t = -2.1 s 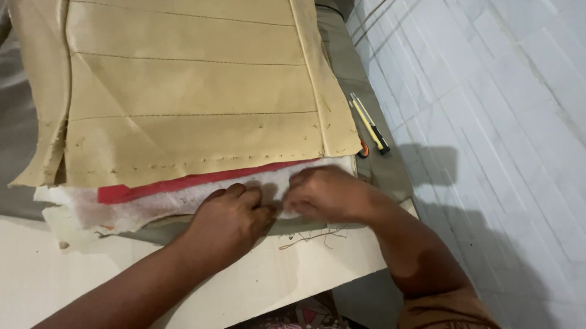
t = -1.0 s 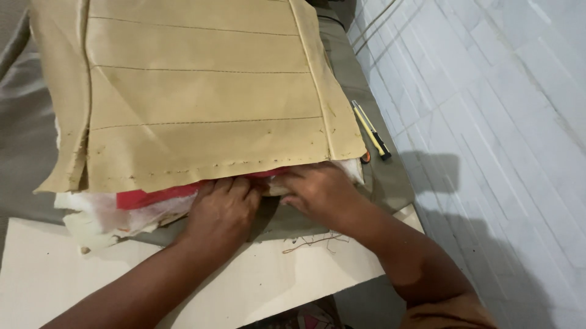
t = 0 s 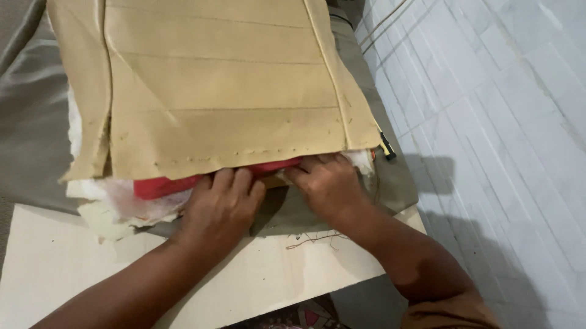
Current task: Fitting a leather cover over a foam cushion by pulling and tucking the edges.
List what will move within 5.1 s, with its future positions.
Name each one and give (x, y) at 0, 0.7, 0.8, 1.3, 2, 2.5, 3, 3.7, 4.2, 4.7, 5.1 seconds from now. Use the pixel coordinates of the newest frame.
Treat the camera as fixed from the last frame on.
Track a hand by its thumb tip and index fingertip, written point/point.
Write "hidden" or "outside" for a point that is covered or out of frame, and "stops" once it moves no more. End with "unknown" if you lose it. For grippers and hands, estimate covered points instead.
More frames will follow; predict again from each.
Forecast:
left hand: (249, 192)/(249, 194) (241, 197)/(241, 195) (242, 197)/(243, 192) (243, 192)/(243, 187) (240, 197)/(238, 197) (216, 200)/(222, 212) (258, 204)/(255, 203) (227, 160)/(240, 135) (232, 148)/(218, 153) (282, 205)/(270, 172) (283, 208)/(289, 182)
right hand: (289, 173)/(288, 174) (299, 178)/(293, 175) (303, 176)/(298, 173) (294, 202)/(302, 200) (298, 195)/(291, 175) (293, 191)/(292, 185) (293, 152)/(297, 142) (297, 152)/(292, 142) (300, 183)/(297, 163) (293, 199)/(295, 180) (350, 176)/(346, 160)

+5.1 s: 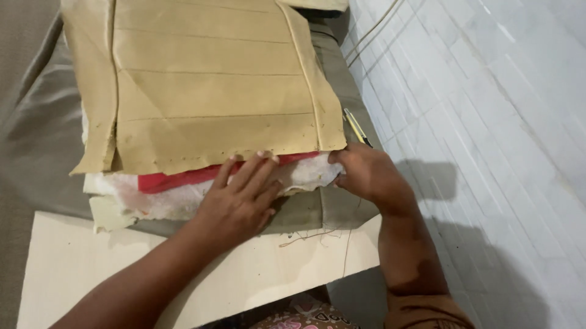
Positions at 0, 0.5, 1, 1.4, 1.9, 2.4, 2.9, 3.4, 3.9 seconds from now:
tan leather seat cover with foam padding: (214, 99) (212, 96) (203, 100) (204, 99) (209, 100) (215, 97) stops
left hand: (273, 208)/(278, 184) (316, 166)/(321, 146) (286, 124)/(286, 123) (293, 134)/(292, 133) (300, 160)/(300, 152) (246, 211)/(242, 202) (204, 195)/(206, 197) (140, 204)/(135, 209) (108, 186)/(105, 187)
right hand: (336, 179)/(332, 164) (328, 150)/(330, 145) (304, 146)/(314, 141) (294, 150)/(295, 152) (324, 130)/(323, 130) (287, 168)/(290, 160) (266, 175)/(260, 173) (241, 207)/(239, 195) (228, 215)/(223, 191)

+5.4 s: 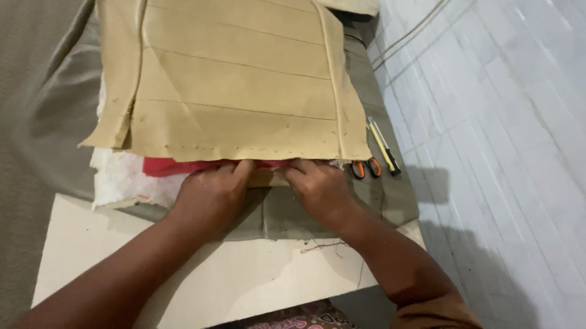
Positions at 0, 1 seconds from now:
left hand: (248, 190)/(244, 185) (253, 196)/(237, 195)
right hand: (285, 175)/(286, 176) (298, 195)/(292, 193)

